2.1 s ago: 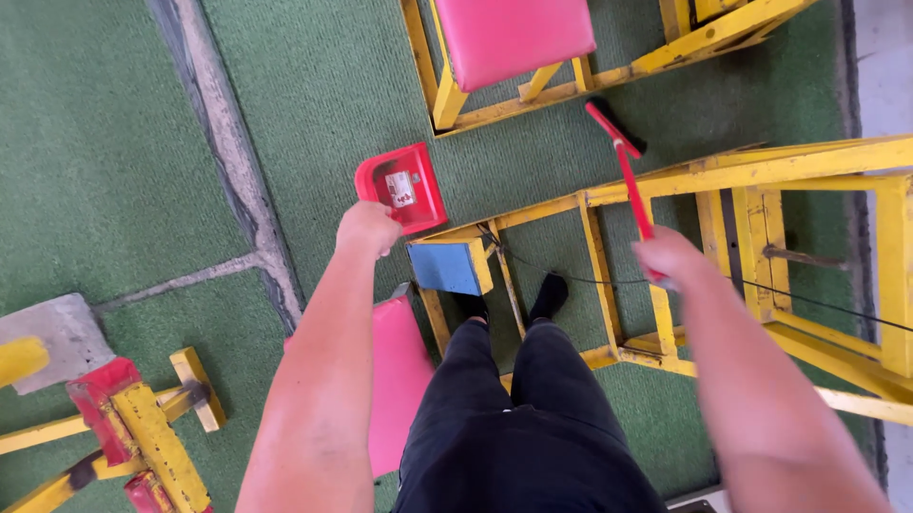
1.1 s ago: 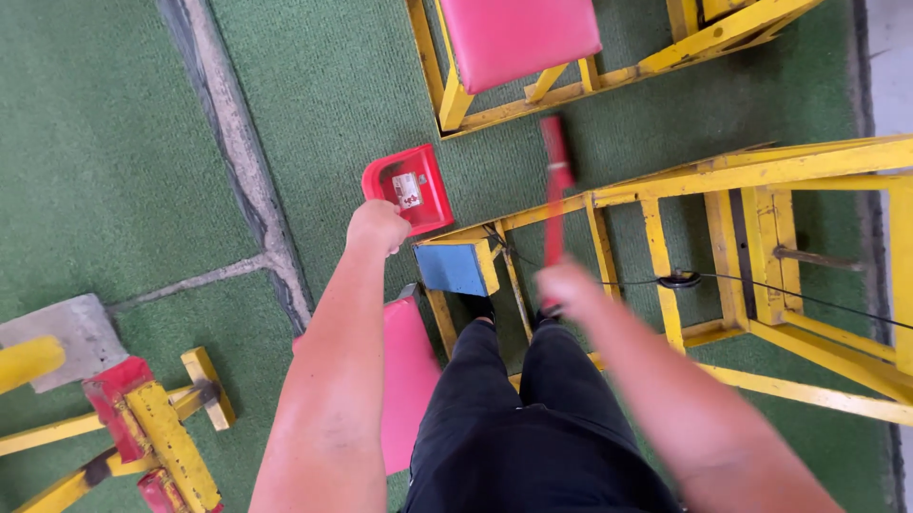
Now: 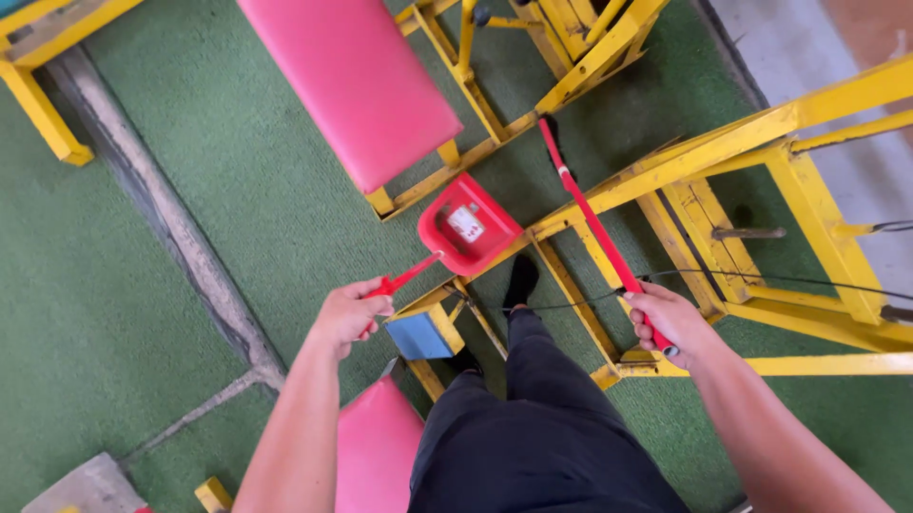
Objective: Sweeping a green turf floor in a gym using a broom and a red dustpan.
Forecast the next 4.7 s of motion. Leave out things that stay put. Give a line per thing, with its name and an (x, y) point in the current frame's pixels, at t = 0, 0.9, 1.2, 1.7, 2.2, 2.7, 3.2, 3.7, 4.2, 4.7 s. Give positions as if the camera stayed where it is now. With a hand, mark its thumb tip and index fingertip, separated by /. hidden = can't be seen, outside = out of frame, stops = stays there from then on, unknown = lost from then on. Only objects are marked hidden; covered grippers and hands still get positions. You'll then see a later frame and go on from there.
red dustpan with long handle: (466, 225) (577, 110) (581, 110) (588, 96) (594, 99) (589, 101) (586, 95) (575, 88) (575, 75) (583, 74)
red broom with black bristles: (593, 224) (684, 146) (717, 112) (728, 77) (697, 107) (747, 91) (651, 133) (715, 73) (648, 104) (748, 55)
left hand: (388, 302)/(385, 278) (521, 150)/(518, 140) (557, 157)/(552, 152) (598, 133)/(583, 128) (600, 136)/(587, 130) (592, 139)/(577, 130) (593, 129)/(581, 126) (586, 135)/(565, 128) (587, 117)/(568, 109) (587, 113)/(575, 113)
right hand: (628, 296)/(622, 290) (712, 213)/(708, 218) (733, 173)/(738, 182) (733, 125)/(736, 141) (791, 189)/(781, 173) (826, 128)/(813, 126) (685, 200)/(685, 187) (726, 140)/(729, 148) (690, 160)/(691, 159) (745, 110)/(753, 117)

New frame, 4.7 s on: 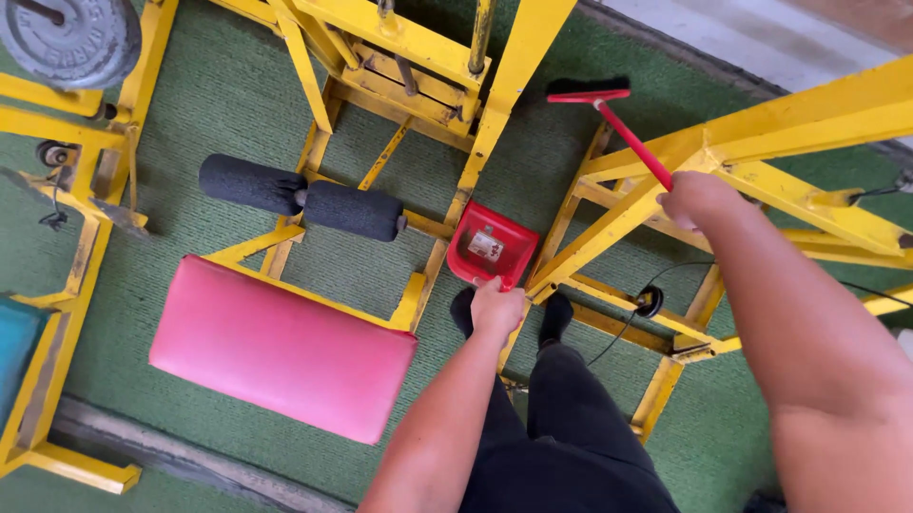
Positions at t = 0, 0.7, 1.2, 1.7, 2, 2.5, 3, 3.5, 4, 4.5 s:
red dustpan with long handle: (491, 247) (512, 254) (509, 255) (502, 244) (502, 244) (503, 244) (509, 249) (503, 253) (497, 259) (496, 266)
red broom with black bristles: (632, 140) (639, 165) (606, 261) (658, 103) (593, 183) (621, 213) (586, 225) (639, 179) (567, 291) (610, 179)
left hand: (518, 291)/(506, 282) (529, 287)/(514, 273) (533, 283)/(524, 269) (540, 287)/(516, 273) (545, 289)/(522, 277) (542, 288)/(517, 273) (546, 292)/(521, 276) (546, 297)/(522, 281) (539, 304)/(513, 285) (538, 310)/(513, 292)
right hand: (662, 203)/(673, 194) (720, 230)/(715, 207) (716, 296)/(684, 265) (693, 171)/(704, 186) (614, 255)/(627, 236) (706, 288)/(697, 250) (634, 306)/(622, 266) (713, 257)/(706, 220) (648, 354)/(626, 317) (643, 253)/(644, 235)

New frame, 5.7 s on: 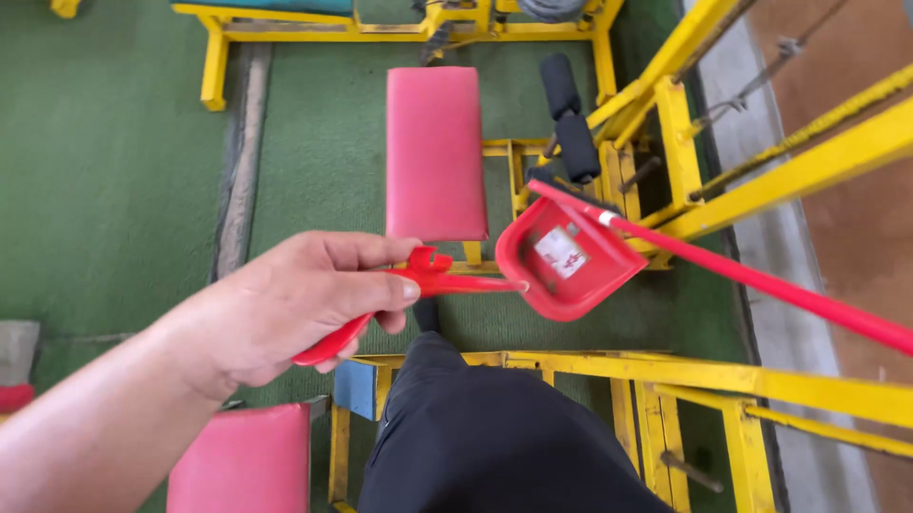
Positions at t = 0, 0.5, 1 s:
red dustpan with long handle: (565, 256) (378, 101) (110, 75)
left hand: (402, 289)/(431, 283) (52, 303)/(87, 232) (35, 216)/(45, 189)

